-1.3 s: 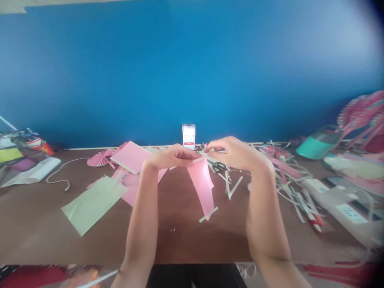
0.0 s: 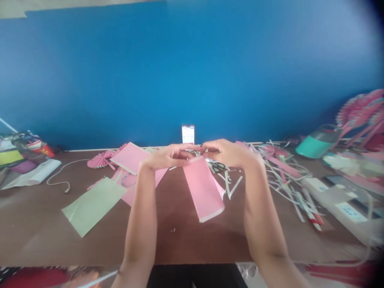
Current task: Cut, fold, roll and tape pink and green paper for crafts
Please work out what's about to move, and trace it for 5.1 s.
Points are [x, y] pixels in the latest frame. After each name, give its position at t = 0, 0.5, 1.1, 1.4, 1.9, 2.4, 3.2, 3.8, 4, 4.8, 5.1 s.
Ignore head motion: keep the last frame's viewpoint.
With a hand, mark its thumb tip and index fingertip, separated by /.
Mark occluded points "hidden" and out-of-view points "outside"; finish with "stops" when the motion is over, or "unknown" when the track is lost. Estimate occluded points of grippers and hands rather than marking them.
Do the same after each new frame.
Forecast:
pink paper sheet with taped edges: [204, 189] [200, 176] [195, 173] [191, 175] [193, 176] [191, 177] [189, 173] [189, 171] [188, 172] [195, 177] [192, 172]
left hand: [192, 163]/[202, 148] [200, 155]/[204, 153] [196, 158]/[203, 156] [195, 157]/[202, 152] [196, 156]/[203, 151] [196, 156]/[204, 150] [195, 154]/[201, 151] [195, 152]/[194, 158] [194, 154]/[193, 160] [205, 152]/[203, 159] [201, 153]/[202, 159]
right hand: [204, 154]/[201, 158] [207, 150]/[205, 154] [207, 151]/[201, 152] [208, 151]/[201, 150] [209, 152]/[202, 150] [209, 151]/[201, 150] [213, 151]/[208, 154] [207, 152]/[202, 154] [209, 153]/[205, 155] stops

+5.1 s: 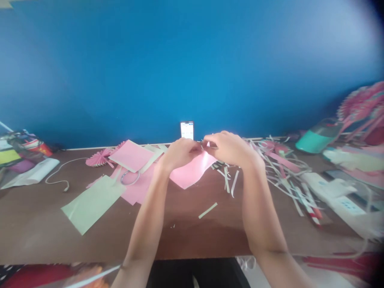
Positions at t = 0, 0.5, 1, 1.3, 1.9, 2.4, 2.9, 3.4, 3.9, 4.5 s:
pink paper sheet with taped edges: [191, 169] [181, 175] [179, 174] [180, 169] [176, 176] [181, 178] [202, 180] [196, 176] [194, 176] [192, 182]
small white backing strip: [209, 144] [208, 145] [209, 145] [209, 144] [209, 141] [208, 143] [212, 143] [213, 143] [217, 141] [218, 140]
left hand: [201, 150]/[202, 156] [199, 152]/[203, 154] [192, 154]/[197, 152] [188, 150]/[192, 146] [189, 153]/[194, 149] [187, 153]/[190, 153] [199, 155]/[208, 145] [200, 148]/[206, 149] [196, 152]/[206, 141] [201, 156]/[208, 138]
right hand: [210, 148]/[206, 150] [206, 149]/[202, 149] [207, 147]/[201, 148] [204, 146]/[199, 147] [203, 144]/[197, 141] [204, 144]/[202, 148] [208, 142]/[205, 147] [208, 143]/[205, 148] [211, 141]/[205, 143] [209, 141]/[208, 142]

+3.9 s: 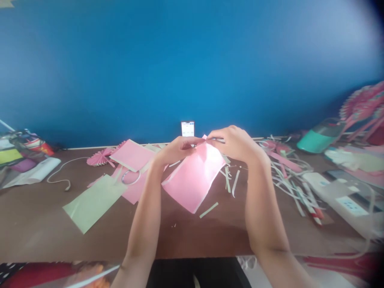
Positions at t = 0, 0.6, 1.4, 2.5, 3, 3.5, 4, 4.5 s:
pink paper sheet with taped edges: [194, 176] [193, 182] [187, 180] [197, 181] [191, 172] [189, 173] [185, 175] [193, 180]
small white backing strip: [218, 141] [218, 140] [218, 140] [218, 142] [216, 143] [210, 145] [212, 144] [213, 143]
left hand: [196, 151]/[207, 141] [201, 155]/[208, 137] [199, 157]/[207, 143] [195, 153]/[192, 159] [197, 150]/[197, 158] [196, 149]/[198, 152] stops
right hand: [211, 140]/[206, 142] [209, 140]/[209, 142] [208, 142]/[206, 143] [209, 145]/[208, 151] [208, 146]/[204, 150] [202, 147]/[201, 150] [204, 145]/[201, 148] [208, 144]/[205, 149]

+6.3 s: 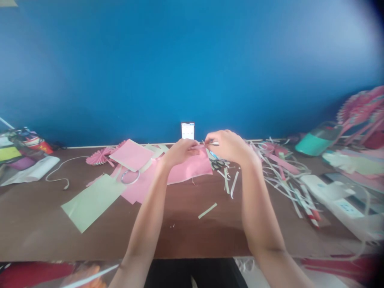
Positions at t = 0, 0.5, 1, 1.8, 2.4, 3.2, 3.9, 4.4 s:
pink paper sheet with taped edges: [187, 166] [193, 185] [192, 185] [197, 188] [196, 172] [194, 174] [198, 174] [199, 175]
left hand: [200, 151]/[198, 153] [200, 152]/[193, 158] [200, 151]/[204, 145] [197, 147]/[204, 143] [200, 148]/[207, 148] [198, 153]/[204, 157] [202, 156]/[207, 146] [200, 159]/[205, 159]
right hand: [211, 145]/[206, 148] [209, 146]/[205, 150] [211, 145]/[207, 148] [211, 144]/[207, 147] [212, 144]/[208, 147] [214, 149]/[210, 156] [213, 147]/[208, 150] [214, 150]/[208, 154]

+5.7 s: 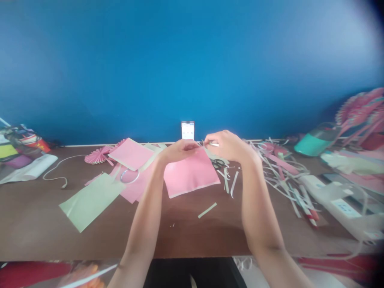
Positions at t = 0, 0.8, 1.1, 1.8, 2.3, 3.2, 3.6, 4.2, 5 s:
pink paper sheet with taped edges: [190, 172] [194, 173] [201, 173] [173, 166] [173, 178] [185, 180] [179, 191] [184, 199] [183, 204]
small white backing strip: [214, 145] [211, 144] [214, 142] [221, 136] [211, 137] hidden hidden hidden hidden
left hand: [199, 150]/[201, 152] [203, 145]/[202, 150] [200, 140]/[199, 144] [175, 134]/[180, 135] [196, 152]/[203, 145] [193, 150]/[196, 153] [193, 153]/[197, 159] [192, 171]/[190, 176] [193, 175]/[188, 179]
right hand: [210, 146]/[206, 149] [208, 147]/[204, 149] [208, 141]/[202, 144] [229, 131]/[223, 130] [219, 133]/[212, 115] [203, 163]/[199, 158] [202, 165]/[198, 167] [199, 171]/[200, 175] [196, 172]/[199, 178]

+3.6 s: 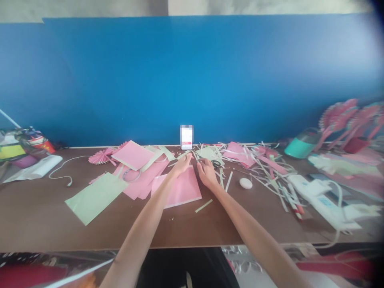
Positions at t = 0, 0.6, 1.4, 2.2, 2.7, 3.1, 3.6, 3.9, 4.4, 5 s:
pink paper sheet with taped edges: [178, 188] [182, 194] [182, 198] [192, 190] [196, 185] [196, 193] [195, 191] [199, 189] [195, 187] [196, 194]
left hand: [191, 153]/[194, 159] [190, 169]/[188, 174] [191, 172]/[187, 176] [189, 173]/[185, 176] [186, 169]/[183, 173] [188, 174]/[188, 176] [188, 172]/[181, 175] [187, 169]/[180, 174] [183, 165]/[183, 166] [186, 170]/[186, 165]
right hand: [200, 164]/[196, 166] [196, 169]/[197, 173] [194, 170]/[196, 176] [202, 164]/[207, 170] [210, 162]/[216, 168] [198, 164]/[196, 165] [194, 171]/[195, 174] [198, 168]/[197, 171] [200, 168]/[198, 170] [190, 170]/[187, 170]

